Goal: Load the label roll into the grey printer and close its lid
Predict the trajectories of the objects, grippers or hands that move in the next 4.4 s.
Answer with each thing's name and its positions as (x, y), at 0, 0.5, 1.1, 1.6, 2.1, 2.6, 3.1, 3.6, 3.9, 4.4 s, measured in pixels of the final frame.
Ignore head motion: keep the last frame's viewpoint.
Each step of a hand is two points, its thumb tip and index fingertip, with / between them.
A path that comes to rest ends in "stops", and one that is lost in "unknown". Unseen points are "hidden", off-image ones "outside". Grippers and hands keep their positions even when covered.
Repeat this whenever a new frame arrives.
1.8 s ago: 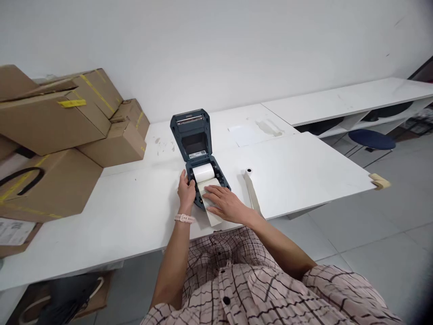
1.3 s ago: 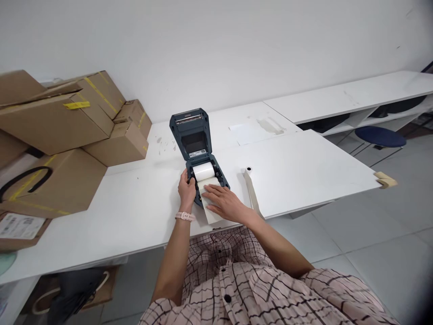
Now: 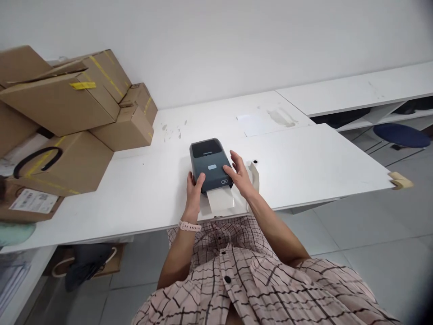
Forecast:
grey label printer: (210, 165) (211, 165) (211, 168) (212, 169) (211, 165) (207, 158) stops
large white label roll: (208, 161) (208, 161) (208, 161) (208, 161) (208, 161) (208, 161) (205, 162) (232, 141) (239, 148) (239, 153)
left hand: (200, 173)/(193, 168) (205, 177)/(200, 170) (224, 199)/(220, 207) (194, 182)/(194, 174) (189, 176)/(190, 168) (198, 166)/(190, 160) (198, 170)/(196, 167) stops
right hand: (225, 167)/(228, 154) (226, 170)/(231, 160) (223, 173)/(220, 158) (224, 176)/(222, 163) (236, 161)/(228, 154) (193, 90)/(195, 80) (212, 171)/(195, 152) (236, 149)/(223, 125) (239, 155)/(233, 133) (256, 170)/(250, 164)

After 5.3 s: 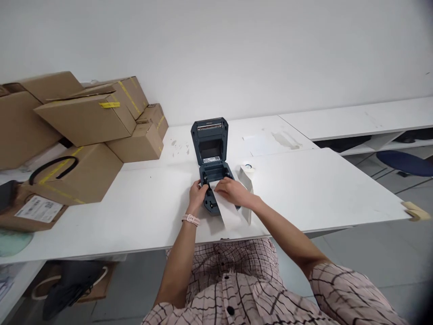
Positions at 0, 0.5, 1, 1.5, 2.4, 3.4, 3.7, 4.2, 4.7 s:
grey label printer: (214, 173) (215, 174) (215, 175) (215, 172) (215, 172) (221, 187) (220, 184) (219, 188) (222, 187)
left hand: (207, 185)/(204, 181) (209, 184)/(203, 181) (211, 183)/(204, 181) (211, 182)/(204, 180) (211, 182)/(204, 180) (209, 187)/(201, 182) (216, 193)/(211, 188) (217, 209)/(211, 208) (231, 219)/(226, 229)
right hand: (219, 190)/(214, 192) (225, 202)/(214, 200) (222, 203)/(215, 201) (222, 205)/(215, 202) (222, 212)/(215, 203) (231, 191)/(234, 177) (232, 193)/(239, 182) (232, 195)/(237, 182) (225, 199)/(221, 189)

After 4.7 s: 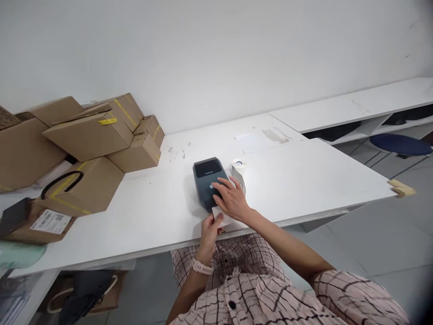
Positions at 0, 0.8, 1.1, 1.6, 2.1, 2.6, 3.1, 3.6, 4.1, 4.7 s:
grey label printer: (212, 182) (209, 177) stops
large white label roll: (238, 168) (238, 168) (238, 168) (238, 168) (238, 168) (238, 168) (238, 168) (238, 168) (238, 168) (234, 158)
small white label roll: hidden (212, 183) (212, 183) (211, 184) (270, 177) (256, 175) (251, 181) (253, 182) (255, 177) (255, 177)
left hand: (223, 211)/(221, 221) (204, 182)/(197, 179) (204, 182)/(196, 176) (197, 185)/(192, 174) stops
right hand: (216, 193)/(211, 185) (216, 146)/(221, 135) (210, 162)/(205, 160) (215, 184)/(206, 183) (270, 184)/(263, 179) (262, 180)/(251, 171) (258, 183)/(248, 177) (260, 184)/(250, 181) (262, 176)/(252, 164) (237, 165)/(227, 158)

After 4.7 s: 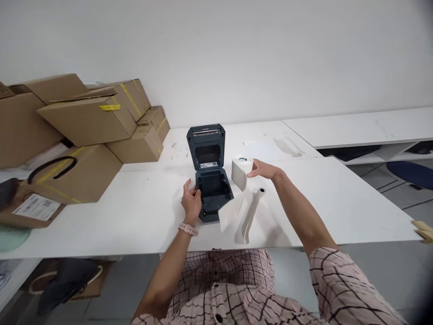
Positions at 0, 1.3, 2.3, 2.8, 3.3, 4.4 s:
grey label printer: (211, 181) (210, 180) (212, 191) stops
large white label roll: (242, 169) (210, 184) hidden hidden hidden hidden
left hand: (198, 190)/(191, 180) (199, 191)/(194, 182) (192, 199)/(185, 192) (205, 203)/(197, 192) (211, 223)/(211, 228) (199, 213)/(193, 199)
right hand: (245, 178)/(234, 167) (211, 219)/(205, 202) (227, 191)/(225, 184) (226, 199)/(235, 189) (227, 199)/(232, 188) (230, 210)/(234, 192)

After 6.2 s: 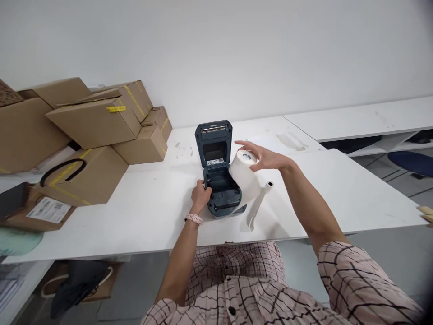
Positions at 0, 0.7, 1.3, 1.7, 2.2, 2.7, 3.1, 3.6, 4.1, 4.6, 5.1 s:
grey label printer: (219, 178) (219, 177) (220, 177) (219, 174) (219, 175) (219, 174) (219, 176) (225, 184) stops
small white label roll: (269, 186) (269, 186) (222, 182) (221, 187) (222, 187) (223, 187) (221, 186) hidden hidden hidden hidden
left hand: (208, 189)/(206, 184) (208, 188)/(206, 183) (209, 188)/(207, 184) (211, 188)/(207, 183) (216, 185)/(208, 179) (217, 186)/(208, 179) (219, 192)/(210, 185) (203, 194)/(199, 187) (219, 196)/(212, 189) (237, 223)/(233, 233) (208, 210)/(208, 207)
right hand: (246, 171)/(235, 143) (268, 175)/(261, 161) (225, 187)/(215, 182) (228, 194)/(217, 194) (233, 213)/(223, 210) (236, 216)/(228, 213) (240, 143)/(235, 133) (242, 172)/(230, 166) (238, 198)/(229, 186) (239, 198)/(233, 186) (227, 205)/(222, 197)

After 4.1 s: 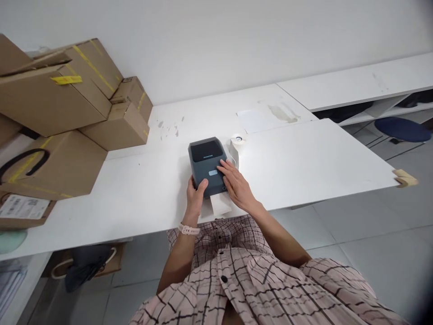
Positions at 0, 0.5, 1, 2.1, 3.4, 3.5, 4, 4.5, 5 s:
grey label printer: (210, 166) (212, 167) (211, 165) (206, 154) (208, 157) (207, 157) (207, 157) (208, 154) (207, 153)
large white label roll: (237, 144) (237, 144) (237, 144) (237, 144) (237, 144) (237, 144) (237, 142) (208, 159) (205, 162)
small white label roll: hidden hidden hidden (209, 165) (261, 160) (255, 160) stops
left hand: (206, 176)/(199, 170) (225, 202)/(222, 211) (195, 192)/(196, 189) (196, 168)/(198, 165) (195, 167)/(194, 160) stops
right hand: (225, 177)/(216, 166) (226, 178)/(219, 166) (214, 185)/(208, 178) (213, 161)/(207, 165) (261, 167)/(249, 156) (258, 167)/(247, 154) (238, 150)/(231, 138) (214, 168)/(203, 157) (210, 172)/(200, 161)

